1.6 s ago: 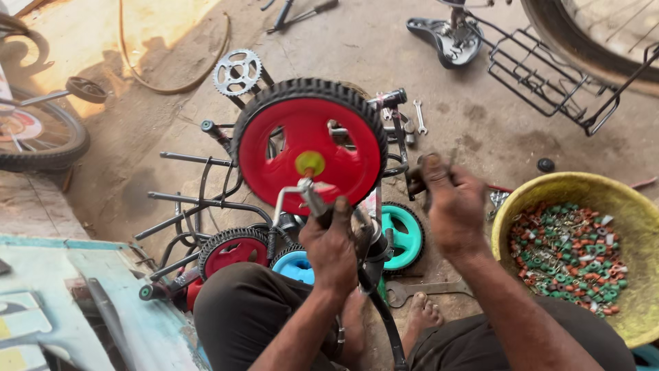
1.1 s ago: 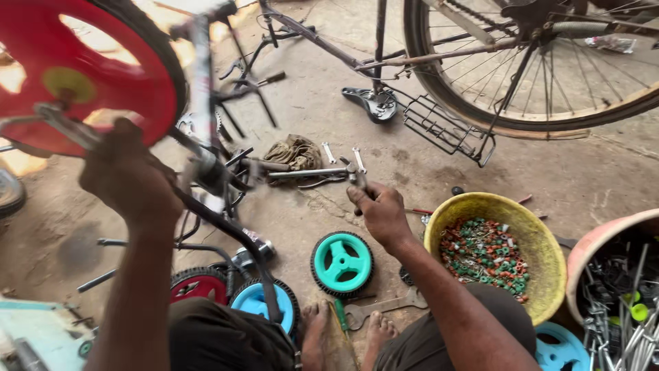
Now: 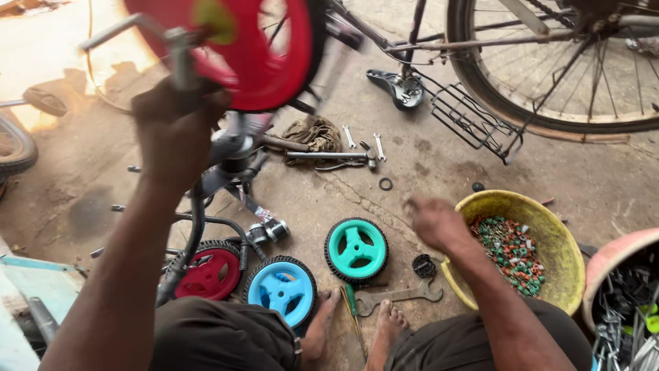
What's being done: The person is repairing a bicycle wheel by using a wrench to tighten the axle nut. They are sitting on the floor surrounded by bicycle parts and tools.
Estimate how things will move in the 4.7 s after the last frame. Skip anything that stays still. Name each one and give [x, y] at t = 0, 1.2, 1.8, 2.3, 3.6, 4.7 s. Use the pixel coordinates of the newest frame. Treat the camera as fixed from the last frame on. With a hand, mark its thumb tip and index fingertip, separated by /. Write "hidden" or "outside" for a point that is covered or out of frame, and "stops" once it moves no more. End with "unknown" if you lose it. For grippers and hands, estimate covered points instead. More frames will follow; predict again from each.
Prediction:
black tricycle frame with red wheel: [237, 93] [367, 210] [397, 248] [390, 245] [365, 263] [368, 261]
left hand: [219, 93]/[220, 91] [342, 215]/[340, 214] [365, 265]/[339, 221] [357, 253]/[342, 217] [301, 246]/[321, 257] [305, 235]/[323, 234]
right hand: [410, 206]/[406, 210] [412, 193]/[398, 201] [452, 212]/[435, 220] [436, 211]/[427, 228] [409, 254]/[407, 251] [411, 253]/[409, 253]

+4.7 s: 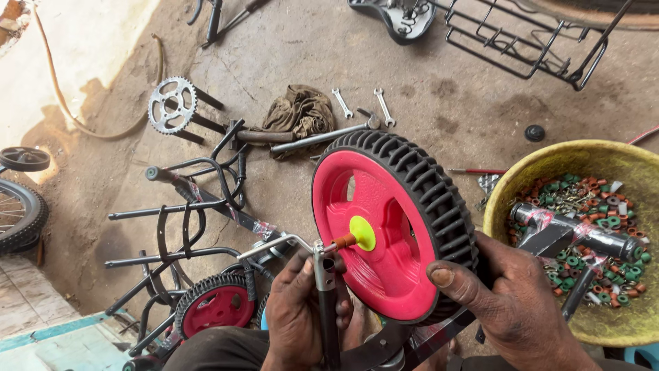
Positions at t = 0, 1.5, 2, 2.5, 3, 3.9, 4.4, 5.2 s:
black tricycle frame with red wheel: [386, 280] [383, 272] [371, 265] [375, 261] [382, 259] [388, 259] [386, 248] [371, 232]
thin metal rod with hooked end: hidden hidden hidden [362, 281] [373, 279] [379, 279] [373, 270] [420, 243]
left hand: [305, 261]/[327, 254] [316, 264]/[344, 236] [306, 257]/[331, 235] [309, 258]/[331, 267] [313, 258]/[335, 270] [318, 259]/[341, 271] [319, 256]/[341, 268] [331, 236]/[349, 245]
right hand: [437, 271]/[440, 253] [467, 250]/[477, 247] [419, 354]/[406, 304] [390, 320]/[361, 270] [404, 319]/[370, 268] [410, 313]/[377, 267] [405, 309]/[379, 265] [377, 275]/[369, 266]

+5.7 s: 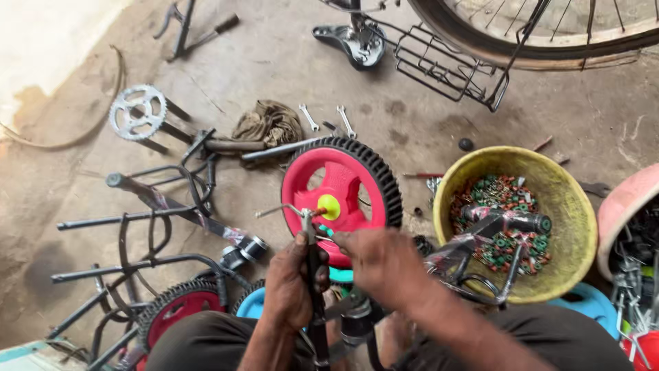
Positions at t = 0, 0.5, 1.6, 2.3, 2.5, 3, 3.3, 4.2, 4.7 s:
black tricycle frame with red wheel: [342, 227] [359, 225] [413, 242] [379, 249] [371, 248] [384, 247] [392, 244] [406, 244] [400, 244]
thin metal rod with hooked end: [360, 245] [407, 270] [433, 293] [433, 305] [426, 306] [418, 302] [426, 303] [429, 293] [425, 297]
left hand: [295, 234]/[314, 241] [297, 243]/[318, 254] [353, 220]/[365, 225] [302, 232]/[322, 237] [298, 228]/[316, 241] [309, 229]/[335, 240] [323, 227]/[340, 236] [358, 253]/[371, 226] [346, 253]/[357, 227]
right hand: [346, 265]/[331, 243] [359, 266]/[354, 251] [387, 289]/[373, 271] [393, 302]/[380, 259] [385, 308]/[375, 266] [388, 302]/[369, 262] [397, 295]/[373, 256] [400, 287]/[381, 250] [395, 288]/[381, 260]

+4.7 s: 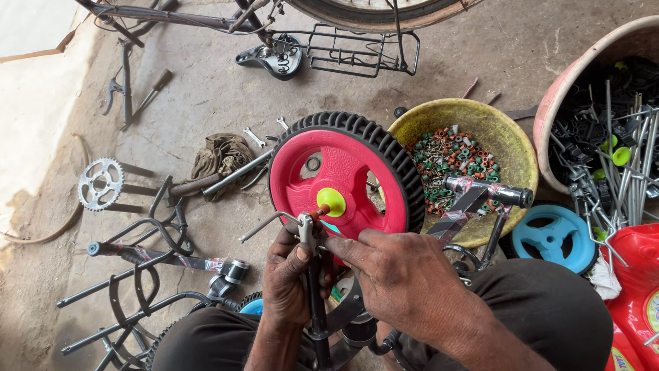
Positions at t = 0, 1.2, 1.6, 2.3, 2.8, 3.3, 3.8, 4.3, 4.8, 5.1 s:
black tricycle frame with red wheel: [355, 225] [361, 230] [347, 220] [331, 244] [320, 242] [321, 251] stops
thin metal rod with hooked end: [386, 266] [353, 262] [363, 252] [328, 275] [349, 283] [360, 276] [351, 281] [352, 237] [341, 262] [338, 255]
left hand: [302, 248]/[315, 222] [321, 240]/[326, 226] [308, 238]/[312, 227] [281, 254]/[292, 230] [264, 259]/[281, 224] [267, 258]/[282, 225] [271, 253]/[285, 223] [275, 254]/[289, 225] [272, 259]/[280, 242] [277, 258]/[286, 240]
right hand: [357, 266]/[337, 244] [352, 260]/[342, 239] [347, 264]/[343, 255] [330, 286]/[315, 257] [333, 271]/[310, 246] [339, 275]/[330, 263] [329, 279]/[322, 264] [337, 243]/[340, 242] [381, 263]/[384, 259] [384, 253]/[389, 252]

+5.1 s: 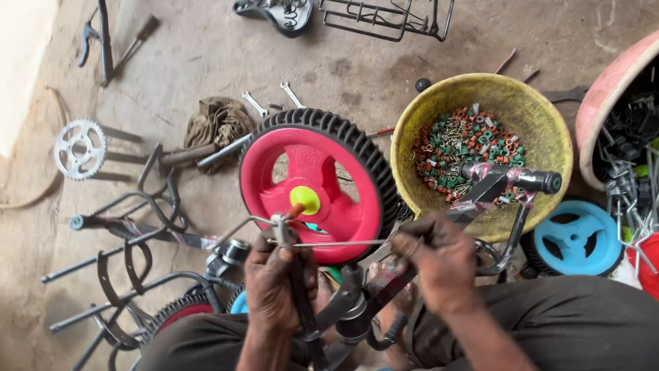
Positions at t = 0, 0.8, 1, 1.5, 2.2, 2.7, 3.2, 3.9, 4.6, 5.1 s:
black tricycle frame with red wheel: [329, 239] [337, 235] [331, 237] [327, 234] [314, 233] [309, 230] [304, 236] [316, 237] stops
thin metal rod with hooked end: [345, 243] [367, 247] [363, 247] [393, 244] [290, 252] [276, 245] [269, 255] [279, 259] stops
left hand: [280, 247]/[289, 225] [285, 241]/[292, 214] [281, 240]/[286, 211] [275, 241]/[276, 216] [219, 250]/[255, 227] [229, 244]/[243, 237] [231, 237]/[248, 226] [242, 247]/[256, 245] [235, 250]/[252, 240] [252, 259]/[257, 244]
right hand: [394, 244]/[399, 242] [393, 258]/[376, 247] [408, 252]/[385, 248] [446, 234]/[421, 215] [267, 273]/[279, 252] [257, 284]/[274, 258] [257, 288]/[275, 272] [264, 290]/[281, 273] [263, 287]/[272, 268] [264, 294]/[279, 276]

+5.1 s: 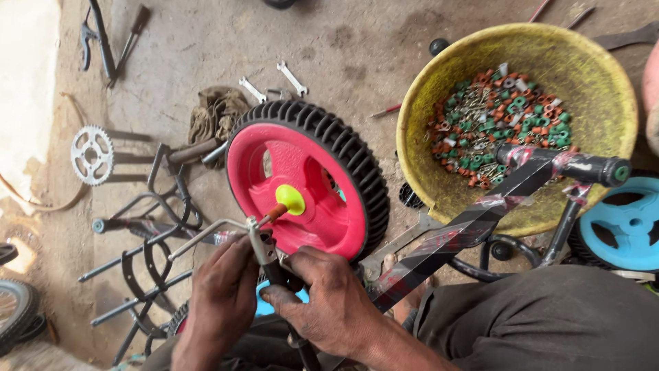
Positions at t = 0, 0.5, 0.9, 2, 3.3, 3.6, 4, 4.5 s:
black tricycle frame with red wheel: [323, 235] [325, 234] [324, 234] [323, 232] [345, 223] [339, 224] [327, 221] [319, 223]
thin metal rod with hooked end: [284, 262] [285, 261] [285, 261] [289, 261] [317, 251] [310, 249] [307, 246] [310, 241]
left hand: [258, 257]/[262, 242] [265, 244]/[263, 233] [264, 242]/[259, 238] [259, 231]/[280, 227] [280, 214]/[304, 218] [274, 223]/[290, 221] [259, 215]/[284, 218] [262, 248]/[274, 221]
right hand: [267, 296]/[283, 277] [268, 296]/[287, 279] [270, 292]/[283, 272] [273, 288]/[289, 274] [299, 274]/[316, 267] [297, 273]/[314, 267] [296, 252]/[303, 255] [295, 254]/[288, 241]

